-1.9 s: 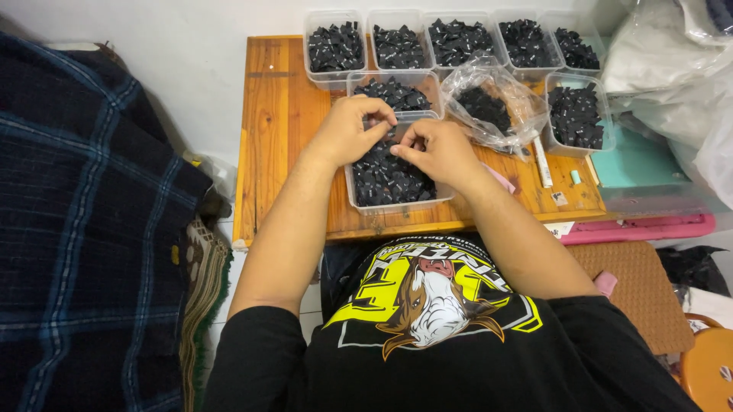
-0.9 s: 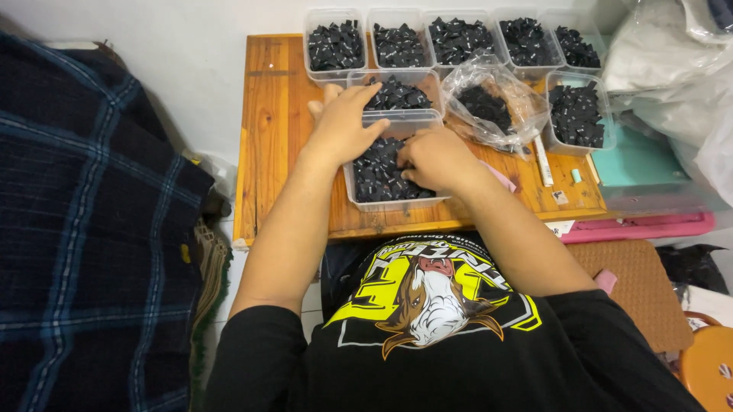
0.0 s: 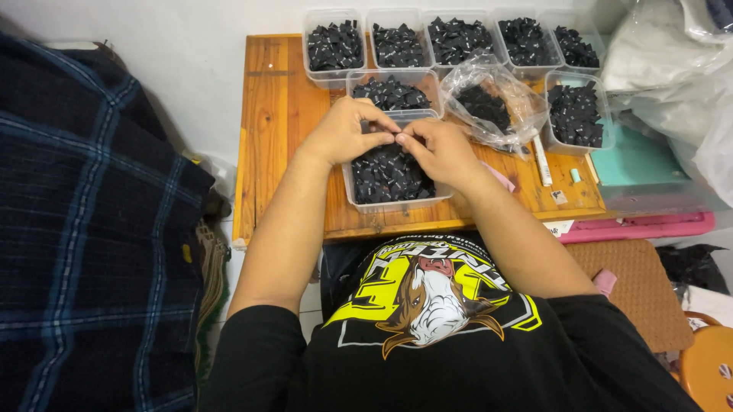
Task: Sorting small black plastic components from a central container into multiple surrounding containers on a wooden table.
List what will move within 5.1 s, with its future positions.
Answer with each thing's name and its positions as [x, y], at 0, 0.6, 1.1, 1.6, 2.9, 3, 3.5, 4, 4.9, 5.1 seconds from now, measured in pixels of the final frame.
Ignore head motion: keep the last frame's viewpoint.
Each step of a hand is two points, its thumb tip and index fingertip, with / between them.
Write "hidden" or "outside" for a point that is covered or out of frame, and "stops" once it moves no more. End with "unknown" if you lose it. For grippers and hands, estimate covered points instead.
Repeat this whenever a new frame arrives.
left hand: [395, 142]/[399, 130] [393, 131]/[396, 128] [390, 132]/[394, 126] [393, 132]/[396, 128] [398, 135]/[400, 128] [396, 133]/[398, 129] [393, 130]/[397, 126] stops

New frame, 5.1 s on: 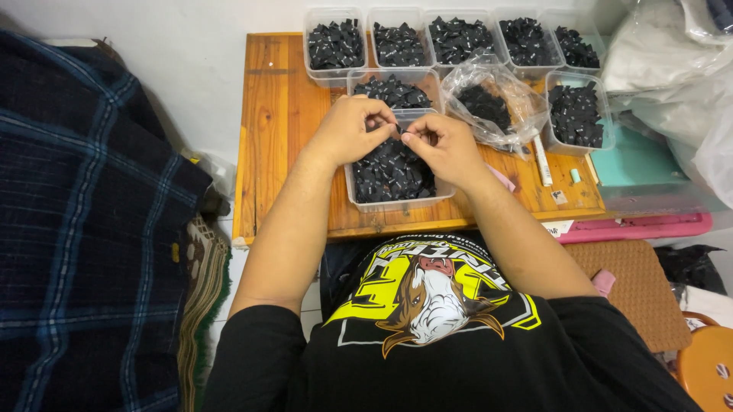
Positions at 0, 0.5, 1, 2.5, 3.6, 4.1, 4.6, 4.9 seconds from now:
left hand: [392, 127]/[396, 126] [391, 127]/[396, 124] [391, 128]/[395, 125] [392, 128]/[395, 126] [392, 129]/[395, 126] [389, 131]/[394, 128] [391, 148]/[391, 136] [401, 149]/[400, 133]

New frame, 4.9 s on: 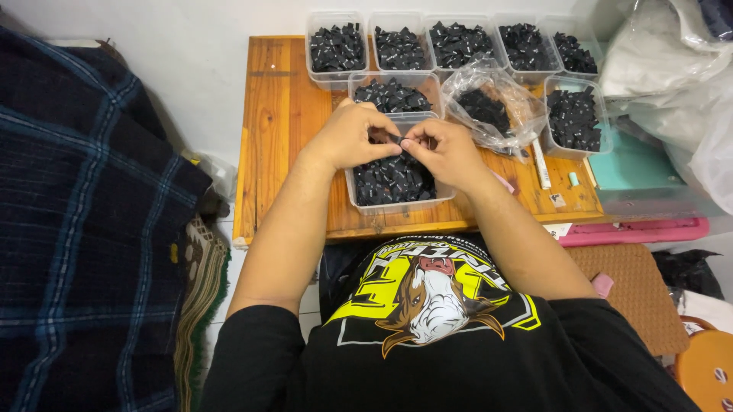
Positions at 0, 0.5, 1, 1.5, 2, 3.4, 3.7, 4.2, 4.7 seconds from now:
small black plastic component: [397, 138] [402, 137] [402, 137] [404, 135] [402, 137] [401, 136] [402, 138] [400, 133] [378, 96]
left hand: [401, 151]/[401, 136] [401, 141]/[402, 136] [397, 137]/[400, 134] [398, 134]/[400, 132] [398, 138]/[398, 133] [401, 139]/[399, 134] [401, 141]/[398, 135] [399, 131]/[400, 130] [378, 96]/[383, 95]
right hand: [404, 143]/[406, 140] [407, 142]/[407, 137] [408, 142]/[409, 138] [412, 138]/[413, 135] [409, 140]/[410, 135] [405, 143]/[407, 136] [406, 143]/[408, 137] [403, 141]/[405, 139] [407, 170]/[407, 171]

